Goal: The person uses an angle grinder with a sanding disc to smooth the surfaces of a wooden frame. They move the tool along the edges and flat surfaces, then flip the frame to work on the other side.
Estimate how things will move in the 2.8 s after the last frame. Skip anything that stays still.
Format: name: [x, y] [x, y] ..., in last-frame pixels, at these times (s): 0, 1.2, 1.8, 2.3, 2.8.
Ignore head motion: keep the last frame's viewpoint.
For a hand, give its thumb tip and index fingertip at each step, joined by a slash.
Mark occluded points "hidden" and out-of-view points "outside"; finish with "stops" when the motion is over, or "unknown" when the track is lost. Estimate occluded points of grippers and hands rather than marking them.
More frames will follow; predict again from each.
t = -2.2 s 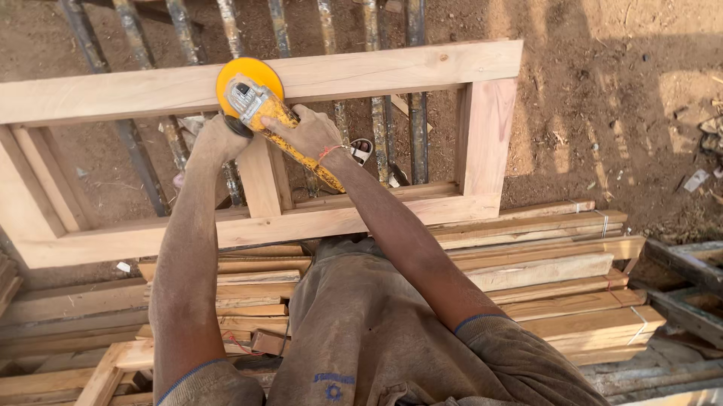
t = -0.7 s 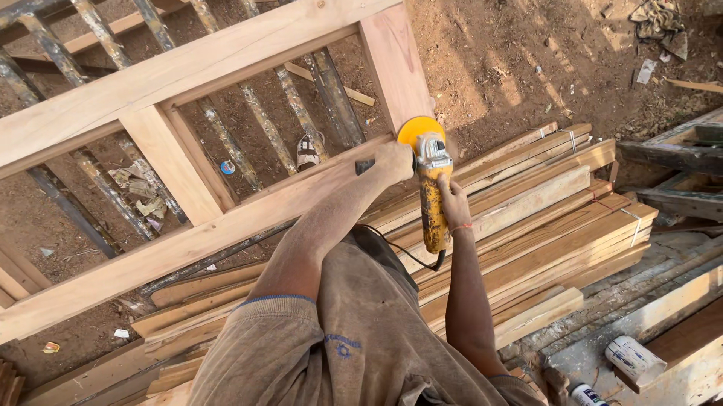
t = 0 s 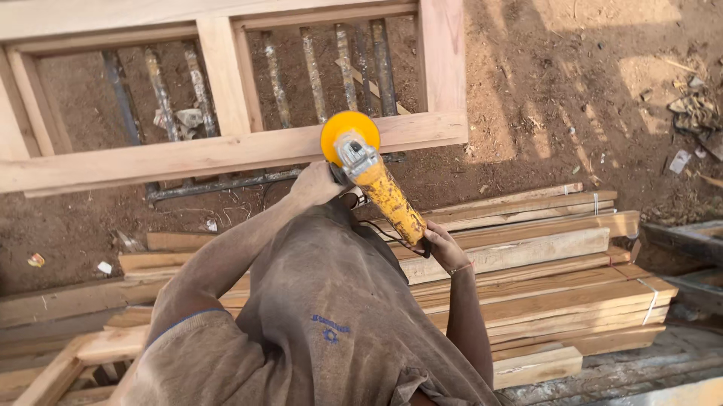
yellow angle grinder: [371, 175] [148, 278] [159, 302] [140, 299] [112, 320]
wooden frame with crossbar: [226, 77] [252, 72] [236, 70] [76, 62] outside
left hand: [349, 181]/[337, 179] [154, 304]/[164, 309] [175, 318]/[183, 329] [156, 313]/[164, 320] [126, 335]/[137, 340]
right hand: [426, 230]/[414, 224] [407, 107]/[457, 96] [395, 86]/[437, 89] [268, 87]/[289, 88] outside

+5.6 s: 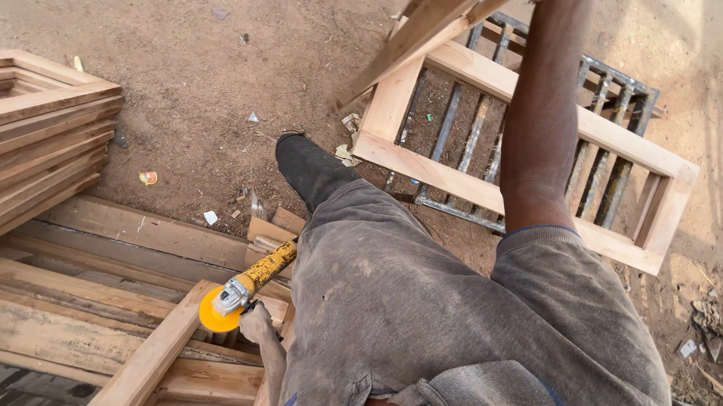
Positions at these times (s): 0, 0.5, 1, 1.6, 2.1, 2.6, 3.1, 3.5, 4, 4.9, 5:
yellow angle grinder: [246, 285] [221, 265] [191, 244] [179, 223] [153, 210] [119, 184] [127, 153] [136, 166] [46, 101] [95, 72] [111, 88]
left hand: [259, 296]/[255, 311] [230, 280]/[230, 293] [202, 245]/[205, 272] [182, 228]/[196, 245] [160, 212]/[175, 229] [121, 174]/[145, 188] [137, 145]/[157, 145] [155, 157]/[173, 152] [64, 73]/[93, 83] [116, 15]/[132, 25] [134, 36]/[153, 42]

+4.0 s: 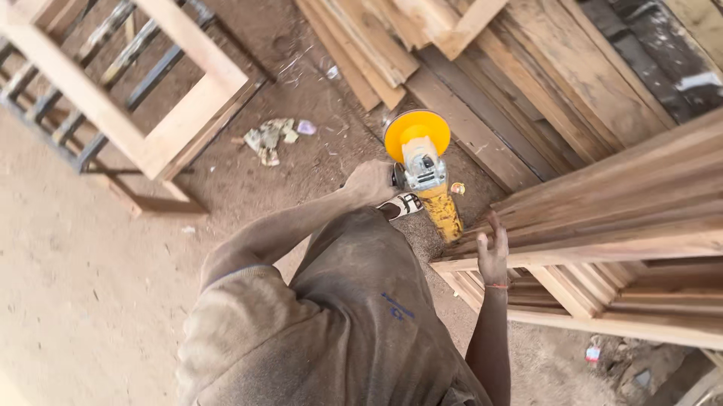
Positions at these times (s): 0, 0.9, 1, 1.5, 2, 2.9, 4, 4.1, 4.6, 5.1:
yellow angle grinder: [427, 175] [386, 187] [382, 172] outside outside outside outside outside outside [227, 25]
left hand: [403, 188]/[393, 181] [335, 198]/[332, 192] [332, 180]/[325, 177] outside outside outside outside outside outside [249, 33]/[264, 44]
right hand: [477, 234]/[489, 219] [404, 248]/[417, 226] [403, 232]/[418, 213] outside outside outside outside outside outside [217, 13]/[219, 20]

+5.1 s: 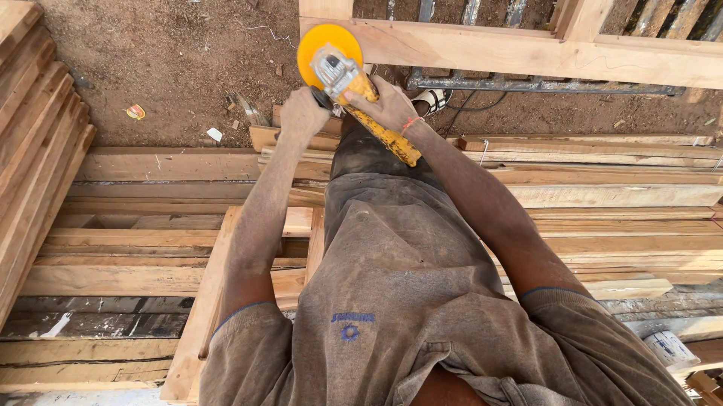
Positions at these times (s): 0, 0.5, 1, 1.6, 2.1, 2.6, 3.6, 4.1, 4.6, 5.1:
yellow angle grinder: [352, 90] [363, 87] [360, 84] [381, 79] [418, 92] [465, 107] [325, 87] [365, 78] [427, 82] [561, 99]
left hand: [330, 101]/[315, 102] [337, 97]/[324, 93] [329, 93]/[320, 87] [348, 90]/[339, 83] [381, 100]/[370, 91] [426, 107]/[420, 99] [300, 93]/[288, 100] [339, 88]/[326, 93] [402, 92]/[384, 97] [528, 102]/[510, 100]
right hand: [349, 100]/[367, 87] [357, 90]/[375, 80] [349, 82]/[369, 77] [381, 82]/[397, 83] [421, 90]/[425, 93] [473, 108]/[471, 112] [324, 95]/[344, 87] [362, 88]/[377, 82] [433, 92]/[450, 70] [583, 109]/[584, 94]

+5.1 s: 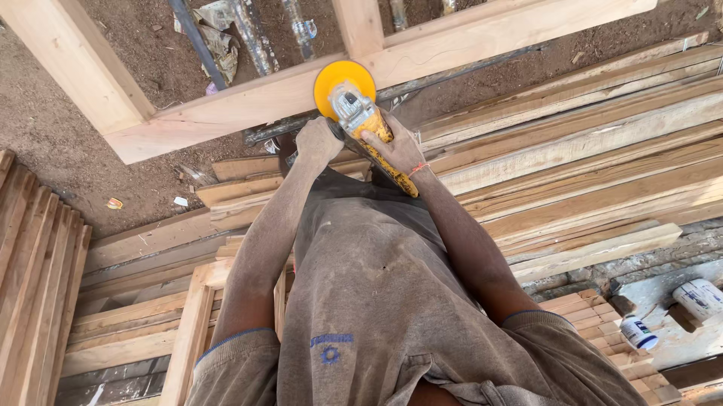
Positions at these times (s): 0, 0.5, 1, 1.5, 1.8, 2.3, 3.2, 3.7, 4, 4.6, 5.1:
yellow angle grinder: [364, 122] [474, 101] [353, 136] [394, 80] [391, 100] [370, 136] [622, 64] [549, 74] [655, 48] [675, 27] [667, 37]
left hand: [340, 132]/[328, 133] [438, 101]/[437, 95] [339, 143]/[331, 149] [358, 88]/[353, 83] [359, 110]/[353, 105] [351, 147]/[340, 153] [571, 70]/[565, 68] [530, 96]/[500, 97] [603, 59]/[588, 60] [623, 27]/[613, 20] [608, 37]/[599, 32]
right hand: [364, 136]/[379, 111] [482, 109]/[484, 97] [359, 148]/[370, 120] [394, 90]/[407, 75] [392, 112]/[405, 91] [369, 153]/[384, 125] [642, 67]/[631, 61] [576, 82]/[579, 54] [688, 48]/[675, 39] [704, 24]/[697, 19] [706, 27]/[693, 26]

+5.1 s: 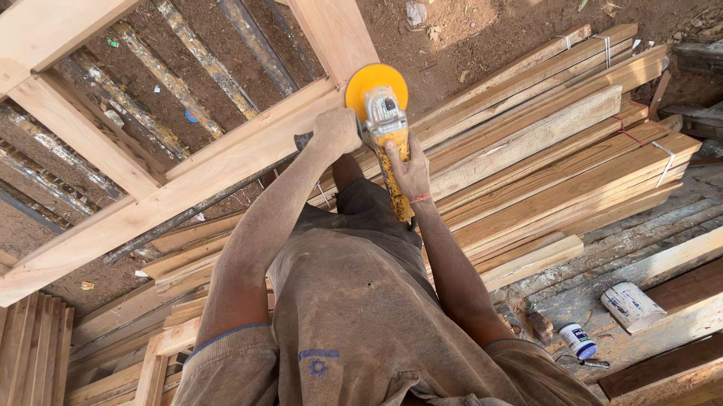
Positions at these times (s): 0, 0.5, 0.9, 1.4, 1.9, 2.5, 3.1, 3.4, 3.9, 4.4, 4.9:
yellow angle grinder: [387, 133] [368, 147] [381, 126] [322, 159] [359, 142] outside outside [298, 27] outside outside [305, 6]
left hand: [348, 134]/[344, 127] [341, 150]/[332, 150] [345, 130]/[337, 125] [315, 177]/[297, 175] [329, 149]/[324, 145] outside outside [251, 20]/[249, 14] outside outside outside
right hand: [387, 138]/[396, 126] [372, 157]/[386, 134] [385, 137]/[397, 119] [330, 178]/[344, 146] [363, 156]/[380, 131] outside outside [282, 25]/[303, 20] outside outside outside

